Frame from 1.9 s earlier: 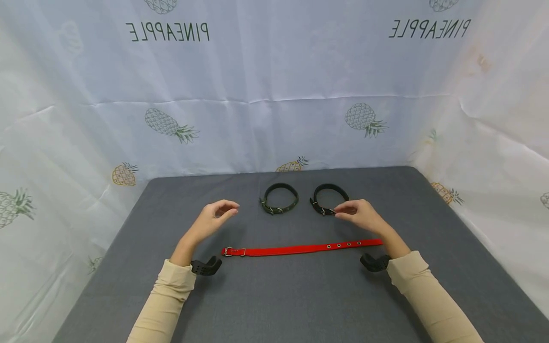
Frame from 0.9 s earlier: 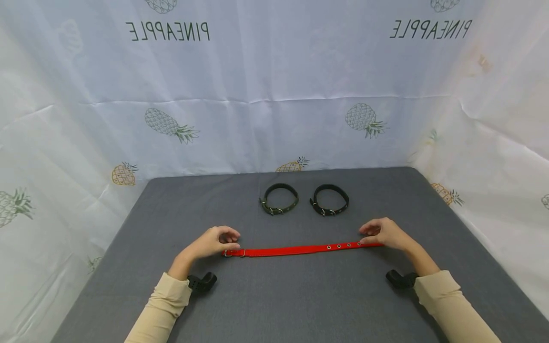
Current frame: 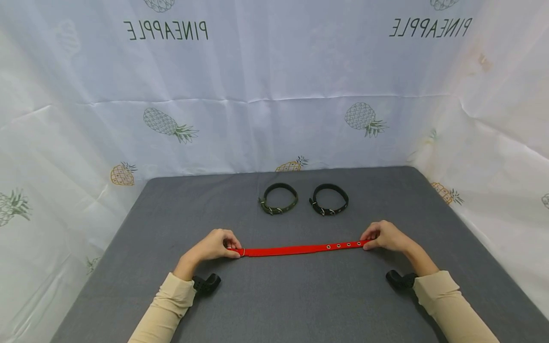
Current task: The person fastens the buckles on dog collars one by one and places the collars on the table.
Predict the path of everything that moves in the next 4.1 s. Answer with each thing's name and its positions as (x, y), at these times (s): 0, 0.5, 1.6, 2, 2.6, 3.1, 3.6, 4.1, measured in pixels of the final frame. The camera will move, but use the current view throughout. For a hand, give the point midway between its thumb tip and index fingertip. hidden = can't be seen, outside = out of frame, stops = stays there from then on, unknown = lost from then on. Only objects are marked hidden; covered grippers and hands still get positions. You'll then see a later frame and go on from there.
red dog collar: (301, 250) (301, 248) (300, 221) (299, 205) (294, 199) (293, 197) (291, 204) (290, 210)
left hand: (237, 257) (236, 254) (234, 223) (233, 215) (239, 201) (250, 194) (262, 192) (267, 199)
right hand: (364, 247) (365, 244) (365, 216) (362, 204) (348, 191) (334, 189) (321, 191) (306, 197)

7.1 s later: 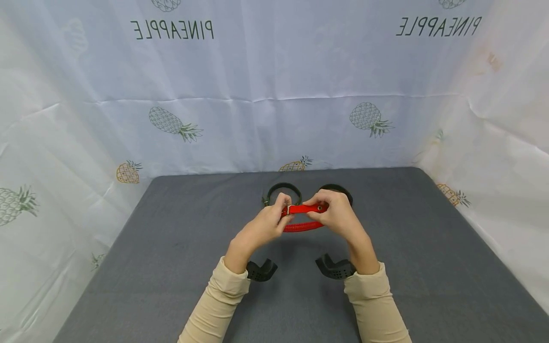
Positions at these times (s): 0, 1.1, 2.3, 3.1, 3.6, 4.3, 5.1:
left hand: (292, 215) (296, 217) (288, 198) (293, 199) (292, 199) (292, 198) (285, 192)
right hand: (306, 211) (303, 214) (300, 196) (301, 199) (297, 199) stops

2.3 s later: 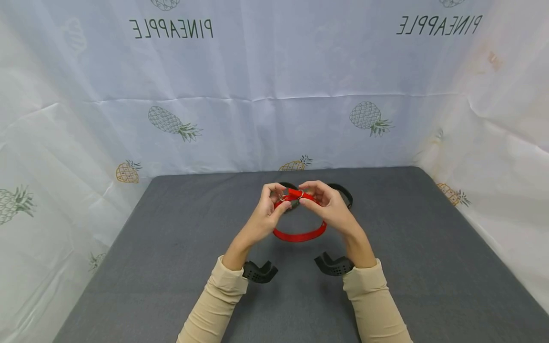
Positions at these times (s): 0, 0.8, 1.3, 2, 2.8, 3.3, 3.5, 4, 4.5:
left hand: (288, 198) (293, 199) (292, 198) (292, 198) (284, 192) (280, 189) (278, 187) (271, 183) (276, 185)

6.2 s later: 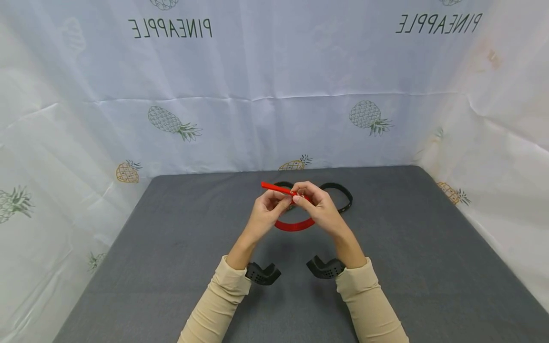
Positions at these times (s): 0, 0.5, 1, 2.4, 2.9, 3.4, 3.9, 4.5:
right hand: (291, 196) (292, 198) (296, 194) (307, 190) (305, 191) (304, 195) (303, 197) (301, 203)

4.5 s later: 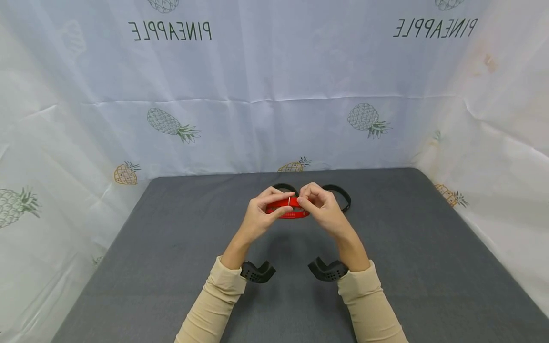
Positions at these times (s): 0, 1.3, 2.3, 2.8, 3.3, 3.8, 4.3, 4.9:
red dog collar: (288, 207) (290, 208) (290, 208) (284, 205) (282, 202) (281, 203) (271, 203) (243, 195)
left hand: (293, 202) (290, 201) (290, 203) (279, 195) (275, 191) (267, 189) (233, 186) (208, 181)
right hand: (300, 205) (301, 201) (298, 205) (300, 200) (300, 202) (299, 200) (282, 201) (253, 200)

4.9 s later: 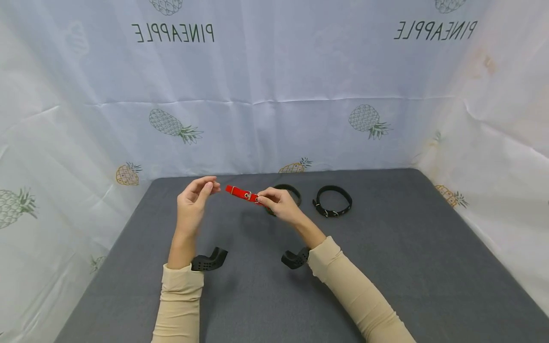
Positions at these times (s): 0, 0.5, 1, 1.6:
right hand: (256, 201) (240, 204) (236, 203) (234, 208)

